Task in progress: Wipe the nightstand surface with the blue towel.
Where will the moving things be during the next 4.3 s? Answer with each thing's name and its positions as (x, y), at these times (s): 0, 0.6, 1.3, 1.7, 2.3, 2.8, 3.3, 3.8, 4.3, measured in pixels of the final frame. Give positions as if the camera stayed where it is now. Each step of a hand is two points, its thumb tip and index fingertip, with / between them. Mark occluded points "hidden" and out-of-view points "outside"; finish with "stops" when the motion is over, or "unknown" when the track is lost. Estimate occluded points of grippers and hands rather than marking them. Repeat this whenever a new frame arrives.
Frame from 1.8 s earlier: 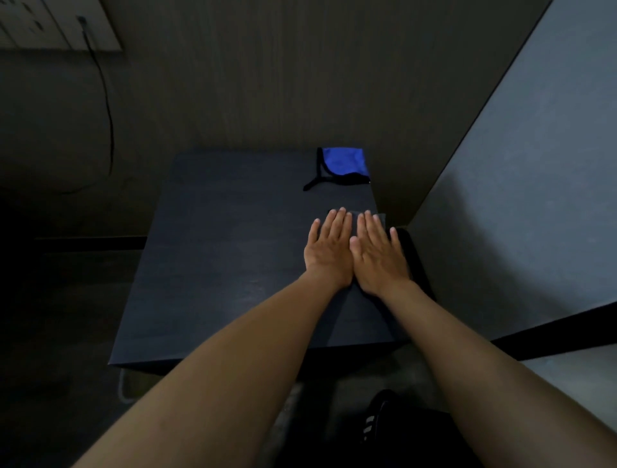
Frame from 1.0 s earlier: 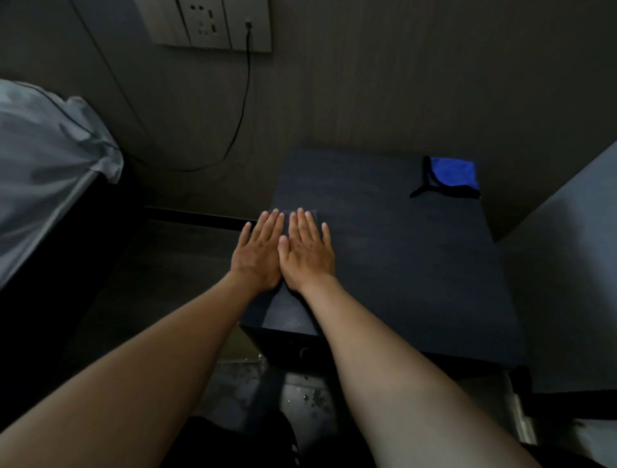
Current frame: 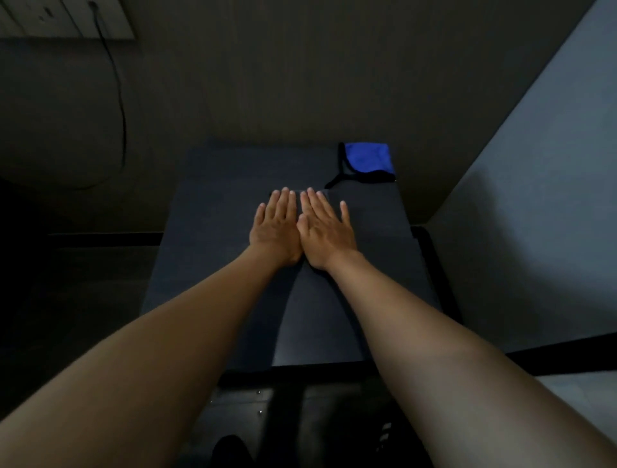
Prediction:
blue and grey towel with black trim: (300, 215) (378, 206) (312, 212) (225, 211) (205, 182) (279, 166) (309, 163) (309, 173) (311, 255)
left hand: (301, 225)/(289, 190) (373, 221)/(368, 182) (309, 226)/(303, 187) (225, 229)/(214, 189) (208, 197)/(193, 163) (278, 179)/(269, 146) (304, 173)/(297, 142) (304, 182)/(298, 152) (305, 266)/(297, 227)
right hand: (304, 214)/(306, 190) (383, 206)/(385, 184) (313, 211)/(322, 187) (224, 211)/(234, 187) (204, 180)/(210, 160) (284, 165)/(286, 146) (311, 163)/(314, 144) (309, 172)/(315, 154) (313, 257)/(320, 227)

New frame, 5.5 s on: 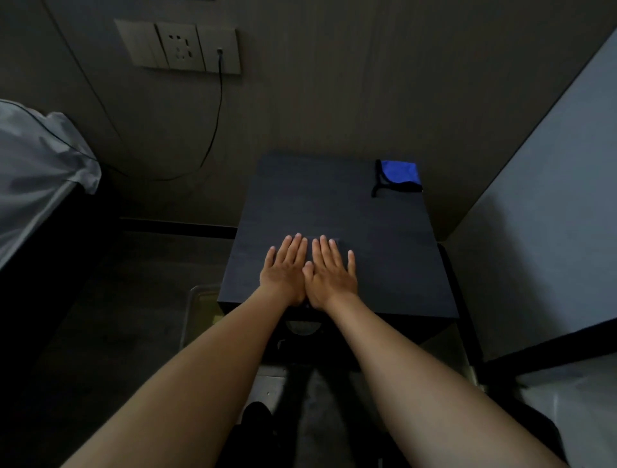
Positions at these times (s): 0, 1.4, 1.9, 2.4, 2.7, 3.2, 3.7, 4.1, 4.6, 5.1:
blue and grey towel with black trim: (308, 262) (277, 165) (268, 178) (253, 246) (252, 280) (285, 295) (402, 297) (434, 291) (437, 307) (392, 313)
left hand: (309, 277)/(301, 237) (272, 175)/(271, 148) (266, 187)/(262, 162) (252, 251)/(245, 224) (255, 296)/(244, 255) (288, 312)/(278, 268) (398, 316)/(395, 268) (426, 315)/(429, 266) (426, 325)/(431, 279) (383, 316)/(379, 305)
right hand: (311, 260)/(319, 238) (277, 158)/(285, 150) (270, 175)/(277, 163) (254, 244)/(263, 222) (252, 280)/(263, 254) (286, 292)/(295, 268) (410, 295)/(414, 272) (444, 294)/(448, 270) (441, 310)/(451, 284) (384, 342)/(404, 295)

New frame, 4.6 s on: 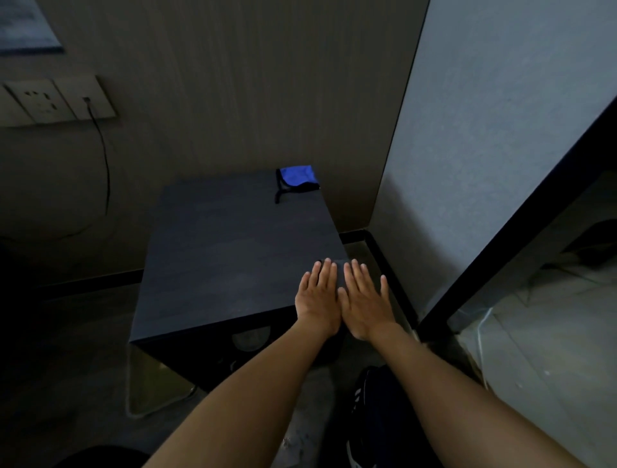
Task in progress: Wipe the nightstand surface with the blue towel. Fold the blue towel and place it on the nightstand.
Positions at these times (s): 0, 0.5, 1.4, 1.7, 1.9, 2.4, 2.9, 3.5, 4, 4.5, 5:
blue and grey towel with black trim: (340, 285) (301, 302) (235, 271) (247, 286) (233, 296) (253, 262) (260, 256) (277, 270) (265, 283) (249, 293) (214, 314)
left hand: (337, 303)/(331, 262) (292, 306)/(289, 297) (231, 243)/(218, 268) (229, 227)/(217, 259) (245, 266)/(229, 250) (215, 298)/(216, 279) (210, 255)/(228, 265) (201, 277)/(178, 247) (200, 281)/(198, 267) (231, 262)/(216, 256) (224, 259)/(218, 245)
right hand: (341, 286)/(348, 262) (299, 329)/(309, 283) (261, 250)/(253, 251) (260, 245)/(253, 256) (256, 234)/(250, 244) (265, 207)/(262, 219) (292, 193)/(287, 207) (309, 217)/(323, 220) (317, 250)/(307, 241) (313, 262)/(290, 253) (232, 302)/(232, 284)

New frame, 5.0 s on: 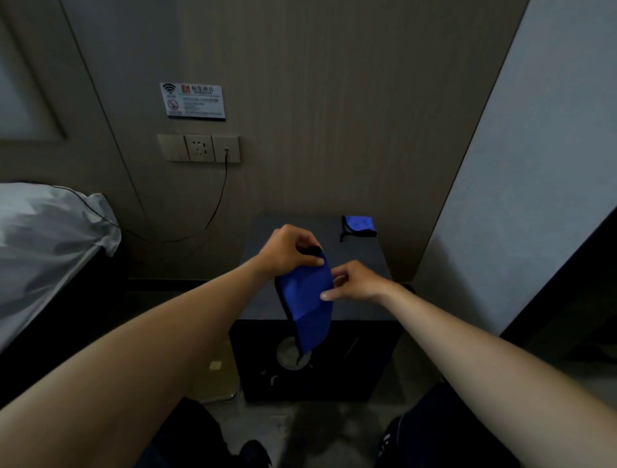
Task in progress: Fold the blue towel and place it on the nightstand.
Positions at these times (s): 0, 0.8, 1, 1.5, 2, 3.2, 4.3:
blue and grey towel with black trim: (306, 300) (333, 294) (335, 291) (328, 290) (325, 292) (352, 271) (362, 247)
left hand: (321, 262)/(318, 253) (306, 267)/(319, 296) (321, 274)/(323, 277) (315, 271)/(304, 258) (311, 286)/(311, 271) (335, 265)/(328, 264) (349, 239)/(349, 235)
right hand: (319, 294)/(317, 284) (333, 265)/(339, 260) (335, 266)/(339, 264) (350, 266)/(351, 256) (346, 276)/(343, 268) (367, 260)/(369, 255) (374, 239)/(376, 237)

